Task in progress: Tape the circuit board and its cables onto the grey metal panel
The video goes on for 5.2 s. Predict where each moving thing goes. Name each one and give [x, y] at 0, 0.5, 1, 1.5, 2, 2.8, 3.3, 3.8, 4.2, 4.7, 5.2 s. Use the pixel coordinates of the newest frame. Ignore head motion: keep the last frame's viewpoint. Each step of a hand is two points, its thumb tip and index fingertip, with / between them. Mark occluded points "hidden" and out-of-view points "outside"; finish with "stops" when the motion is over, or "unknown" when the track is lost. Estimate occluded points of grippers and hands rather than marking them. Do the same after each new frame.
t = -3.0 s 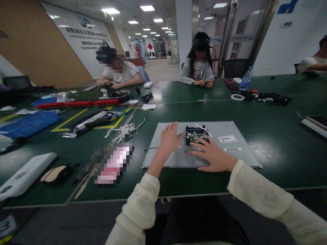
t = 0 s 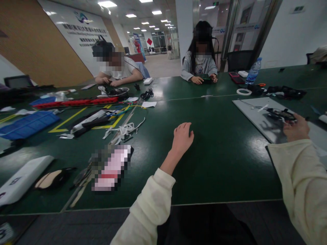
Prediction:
circuit board with black bracket and cables: hidden hidden hidden [216, 129] [215, 128] [214, 128] [211, 134] [209, 138] [209, 139] [209, 139] [206, 135]
white tape strip: hidden hidden hidden [223, 114] [222, 114] [222, 114] [216, 121] [211, 125] [212, 128] [205, 122] [189, 136]
white tape strip: hidden hidden hidden [231, 142] [230, 142] [229, 142] [226, 146] [221, 153] stops
white tape strip: hidden hidden hidden [191, 131] [191, 130] [189, 128] [187, 140] [179, 139] stops
left hand: [193, 131]/[193, 124] [194, 132]/[195, 124] [193, 128]/[193, 119] [194, 125]/[196, 125] [193, 126]/[195, 127] [193, 127]/[194, 127] [187, 124]/[180, 117] [208, 141]/[209, 132] [208, 142]/[208, 134] [207, 141]/[208, 135] [203, 143]/[206, 136]

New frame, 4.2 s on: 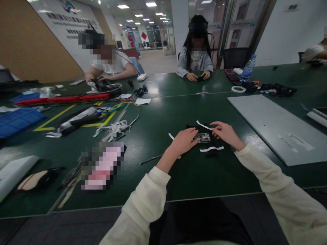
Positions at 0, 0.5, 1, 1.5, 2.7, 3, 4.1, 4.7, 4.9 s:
circuit board with black bracket and cables: [201, 137] [202, 137] [199, 133] [199, 130] [202, 138] stops
white tape strip: [204, 126] [197, 120] [181, 134] [181, 136] [188, 139] [188, 139] [183, 133] [185, 136] [186, 136]
white tape strip: [212, 148] [212, 148] [212, 148] [212, 148] [212, 148] [212, 148] [175, 143] [179, 145] [179, 145]
left hand: [201, 140]/[201, 132] [200, 139]/[201, 132] [196, 141]/[199, 134] [196, 142]/[197, 139] [199, 138]/[200, 133] [200, 137]/[200, 133] [196, 141]/[201, 139] [200, 142]/[202, 134] [198, 144]/[202, 135]
right hand: [211, 131]/[209, 126] [209, 124]/[204, 121] [192, 144]/[183, 136] [189, 141]/[182, 137] [203, 135]/[195, 132] [217, 137]/[218, 141] [185, 145]/[180, 143] [187, 155]/[180, 144] [186, 155]/[179, 143]

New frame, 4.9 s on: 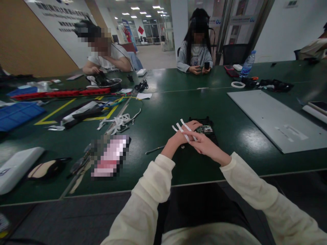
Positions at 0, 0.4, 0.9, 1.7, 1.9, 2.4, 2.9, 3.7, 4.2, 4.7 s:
grey metal panel: [272, 117] [272, 117] [271, 117] [261, 116] [247, 118] [220, 124] [206, 131] [199, 133] stops
circuit board with black bracket and cables: [203, 129] [202, 128] [202, 131] [199, 122] [198, 120] [196, 115] [201, 117] [194, 122] [194, 114] [200, 125]
white tape strip: [188, 127] [191, 132] [191, 132] [186, 125] [184, 122] [179, 117] [187, 118] [182, 124] [173, 116] [189, 126]
white tape strip: [183, 133] [186, 135] [186, 135] [183, 128] [182, 127] [177, 122] [186, 123] [180, 127] [172, 122] [187, 129]
white tape strip: [175, 129] [175, 129] [175, 129] [170, 125] [169, 123] [164, 118] [171, 119] [167, 125] [171, 126] [174, 127]
left hand: [199, 135]/[203, 127] [201, 137]/[204, 126] [203, 138]/[202, 125] [202, 130]/[200, 118] [201, 128]/[199, 115] [198, 124]/[196, 110] [203, 125]/[202, 112] [197, 131]/[195, 119] [196, 126]/[195, 108] [202, 132]/[201, 121]
right hand: [189, 143]/[182, 133] [198, 140]/[191, 127] [251, 115]/[257, 112] [241, 121]/[244, 116] [234, 126]/[235, 119] [219, 143]/[213, 130] [224, 137]/[215, 135] [226, 129]/[224, 120] unknown

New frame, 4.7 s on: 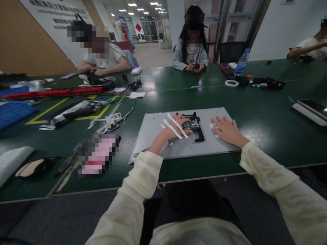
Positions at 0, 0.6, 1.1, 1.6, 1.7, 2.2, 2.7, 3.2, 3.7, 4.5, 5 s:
white tape strip: [178, 126] [177, 128] [174, 124] [181, 116] [190, 112] [192, 115] [195, 116] stops
white tape strip: [173, 129] [172, 132] [170, 129] [170, 128] [167, 127] [178, 122] [181, 124] stops
left hand: [191, 132]/[190, 121] [191, 133]/[190, 120] [185, 120]/[185, 113] [179, 120]/[180, 117] [177, 119]/[178, 116] [183, 113]/[187, 109] [187, 117]/[193, 113] [186, 116]/[191, 112] [187, 119]/[192, 115] [187, 120]/[191, 117] [186, 120]/[191, 118]
right hand: [214, 129]/[213, 120] [214, 129]/[213, 120] [195, 126]/[193, 125] [194, 122]/[195, 121] [199, 118]/[200, 117] [199, 118]/[199, 118] [199, 118]/[199, 117] [198, 119]/[199, 117] [200, 119]/[200, 118] [201, 120]/[200, 119] [199, 123]/[200, 119]

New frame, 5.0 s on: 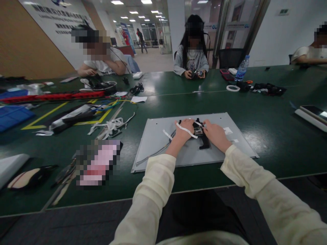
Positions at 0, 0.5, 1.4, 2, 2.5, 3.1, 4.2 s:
white tape strip: [187, 130] [186, 132] [183, 131] [185, 131] [188, 134] [189, 131] [206, 138]
left hand: [190, 126]/[196, 123] [193, 125]/[197, 121] [197, 126]/[197, 123] [197, 124]/[198, 124] [199, 126]/[199, 126] [201, 121]/[200, 116] [202, 148]/[200, 136]
right hand: [204, 128]/[205, 125] [206, 130]/[206, 127] [207, 130]/[205, 127] [207, 131]/[205, 130] [207, 131]/[205, 130] [212, 125]/[208, 127] [213, 132]/[213, 135]

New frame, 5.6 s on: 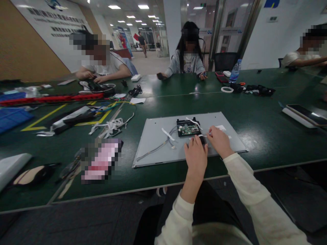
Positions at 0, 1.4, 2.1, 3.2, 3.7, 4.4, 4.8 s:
grey metal panel: [187, 136] [187, 136] [187, 136] [187, 136] [187, 136] [192, 132] [217, 125]
circuit board with black bracket and cables: [189, 129] [189, 129] [189, 129] [189, 129] [189, 129] [189, 124] [210, 116]
white tape strip: [193, 122] [193, 122] [193, 122] [193, 122] [193, 122] [193, 122] [215, 112]
white tape strip: [202, 135] [203, 136] [203, 136] [203, 136] [203, 136] [203, 136] [217, 124]
white tape strip: [168, 135] [167, 135] [167, 133] [163, 132] [164, 132] [169, 130] [191, 112]
left hand: [205, 144]/[198, 136] [166, 147]/[167, 139] [163, 147]/[170, 140] [168, 145]/[169, 134] [168, 140]/[167, 135] [165, 120]/[164, 117] [167, 122]/[166, 121]
right hand: [208, 134]/[210, 133] [174, 138]/[173, 137] [175, 137]/[174, 137] [173, 150]/[169, 145] [176, 159]/[170, 143] [176, 154]/[168, 143] [189, 129]/[187, 120]

